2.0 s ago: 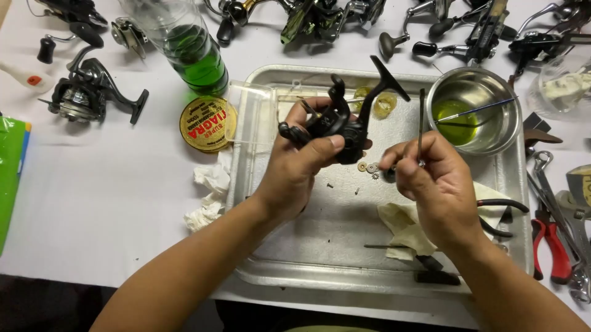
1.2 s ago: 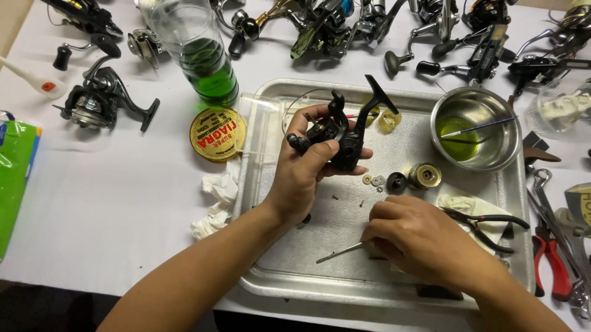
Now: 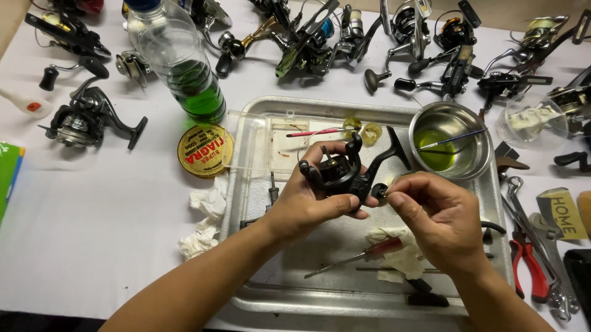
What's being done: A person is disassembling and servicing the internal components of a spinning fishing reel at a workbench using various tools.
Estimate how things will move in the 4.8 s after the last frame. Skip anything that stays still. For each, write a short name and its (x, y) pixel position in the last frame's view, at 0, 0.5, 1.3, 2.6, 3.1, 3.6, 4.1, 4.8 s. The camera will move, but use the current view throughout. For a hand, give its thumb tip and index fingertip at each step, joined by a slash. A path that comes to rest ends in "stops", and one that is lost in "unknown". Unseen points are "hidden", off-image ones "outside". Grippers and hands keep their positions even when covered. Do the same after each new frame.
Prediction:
black spinning reel body: (345, 175) (340, 177) (352, 183) (355, 176) (361, 182) (359, 179) (357, 181) (360, 186)
left hand: (357, 201)/(349, 154) (343, 177)/(344, 153) (352, 187)/(353, 160) (360, 202)/(353, 141) (368, 212)/(372, 149) (365, 209)/(361, 143) (365, 211)/(363, 143) (368, 216)/(375, 151)
right hand: (393, 198)/(391, 196) (381, 200)/(386, 196) (378, 202)/(384, 197) (401, 193)/(399, 178) (397, 194)/(387, 188) (405, 186)/(399, 182) (382, 194)/(395, 188) (386, 195)/(389, 202)

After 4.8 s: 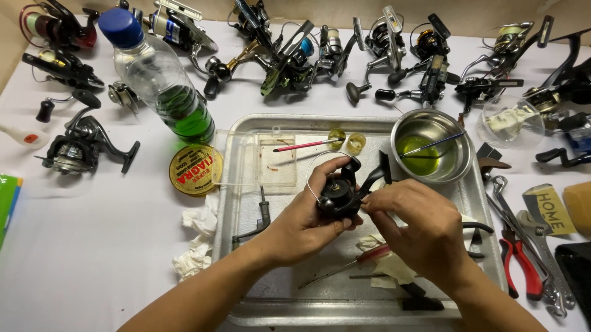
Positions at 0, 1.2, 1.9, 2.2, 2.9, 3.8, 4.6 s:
black spinning reel body: (342, 195) (338, 196) (338, 192) (335, 186) (330, 182) (335, 192) (339, 197)
long thin screwdriver with red and clear handle: (416, 277) (416, 277) (416, 277) (416, 277) (416, 277) (472, 291) (475, 235)
left hand: (351, 224)/(353, 160) (345, 220)/(348, 164) (343, 211)/(344, 157) (340, 205)/(341, 153) (337, 203)/(335, 147) (338, 214)/(342, 153) (343, 224)/(352, 158)
right hand: (367, 203)/(369, 208) (366, 203)/(368, 211) (369, 199)/(373, 199) (431, 180)/(430, 183) (449, 243)/(448, 236) (509, 298)/(495, 285) (517, 259)/(520, 233)

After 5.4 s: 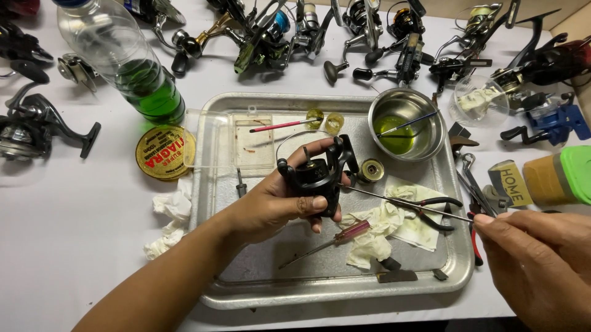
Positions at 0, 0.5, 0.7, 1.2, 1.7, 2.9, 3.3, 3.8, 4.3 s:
long thin screwdriver with red and clear handle: (443, 213) (442, 214) (441, 218) (447, 226) (451, 222) (447, 210) (446, 211) (441, 204) (438, 203)
left hand: (322, 205)/(333, 141) (323, 207)/(337, 143) (327, 214)/(343, 147) (330, 217)/(344, 149) (329, 217)/(341, 143) (326, 210)/(333, 139) (325, 213)/(336, 141) (326, 209)/(332, 137) (324, 203)/(327, 131)
right hand: (478, 227)/(482, 212) (479, 224)/(480, 213) (488, 231)/(479, 219) (473, 239)/(479, 224) (470, 233)/(491, 226) (462, 221)/(477, 221) (465, 225)/(474, 210) (459, 225)/(484, 207) (455, 213)/(468, 202)

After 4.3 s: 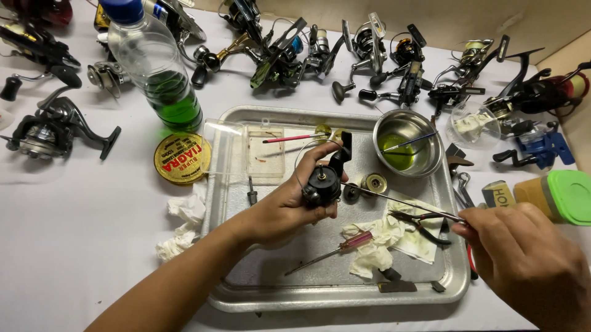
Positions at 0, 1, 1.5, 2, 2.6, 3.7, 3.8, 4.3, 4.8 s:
black spinning reel body: (324, 183) (279, 140) (280, 143) (281, 143) (286, 146) (287, 147) (294, 153) (313, 169) (311, 167)
long thin screwdriver with red and clear handle: (441, 214) (363, 247) (290, 228) (297, 223) (295, 212) (365, 153) (373, 146) (369, 137) (363, 137)
left hand: (339, 211)/(340, 146) (283, 158)/(272, 109) (281, 160)/(279, 114) (280, 156)/(280, 115) (285, 161)/(284, 118) (289, 161)/(283, 121) (301, 175)/(292, 127) (328, 189)/(306, 139) (330, 188)/(304, 137)
right hand: (456, 225)/(468, 216) (368, 242)/(373, 239) (300, 203)/(308, 213) (302, 207)/(315, 207) (304, 201)/(316, 204) (353, 201)/(352, 206) (354, 180)/(356, 179) (340, 173)/(343, 175) (336, 169)/(336, 173)

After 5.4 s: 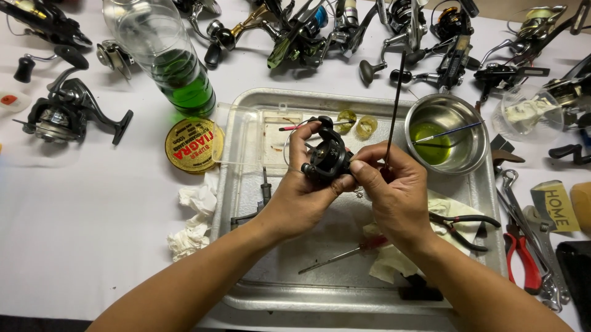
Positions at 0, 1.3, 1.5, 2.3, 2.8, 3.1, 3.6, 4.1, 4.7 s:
black spinning reel body: (327, 157) (332, 159) (333, 160) (336, 169) (338, 171) (339, 173) (344, 175) stops
long thin screwdriver with red and clear handle: (392, 127) (389, 123) (473, 80) (464, 200) (462, 198) (459, 199) (466, 208) (470, 213) (469, 219)
left hand: (352, 180)/(322, 125) (347, 180)/(338, 147) (349, 186)/(342, 151) (349, 193)/(353, 155) (352, 196)/(353, 161) (352, 198)/(355, 164) (353, 203)/(357, 165) stops
right hand: (354, 163)/(353, 165) (391, 146)/(366, 145) (449, 124)/(424, 98) (504, 204)/(501, 191) (499, 204)/(495, 189) (498, 204)/(491, 191) (504, 219)/(498, 195) (512, 231)/(505, 199) (509, 235)/(527, 212)

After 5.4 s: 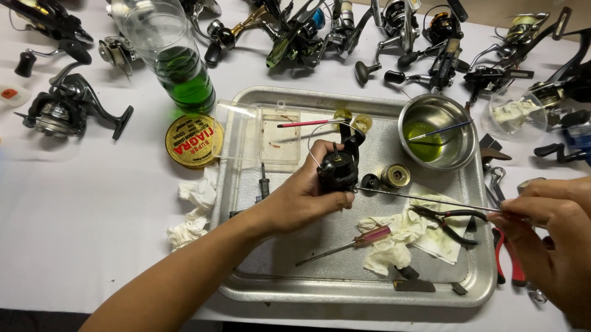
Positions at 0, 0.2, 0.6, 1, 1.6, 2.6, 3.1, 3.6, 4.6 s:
black spinning reel body: (340, 170) (341, 172) (347, 180) (350, 185) (348, 184) (321, 163) (320, 160) (319, 166) (334, 175)
screwdriver with translucent red handle: (349, 244) (349, 244) (349, 244) (349, 244) (349, 244) (349, 244) (349, 244) (348, 241) (424, 207)
long thin screwdriver with red and clear handle: (460, 205) (463, 205) (465, 213) (465, 215) (465, 212) (434, 231) (387, 270) (379, 270) (379, 270)
left hand: (352, 199)/(343, 162) (353, 202)/(346, 171) (358, 213)/(348, 185) (360, 221)/(356, 185) (359, 222)/(357, 185) (331, 168)/(342, 152) (314, 156)/(328, 144) (333, 194)/(343, 154) (329, 200)/(350, 176)
right hand: (494, 218)/(507, 197) (499, 213)/(504, 201) (494, 223)/(499, 202) (507, 222)/(497, 207) (498, 220)/(507, 210) (458, 239)/(451, 230) (396, 263)/(404, 258) (363, 240)/(364, 233) (452, 218)/(455, 197)

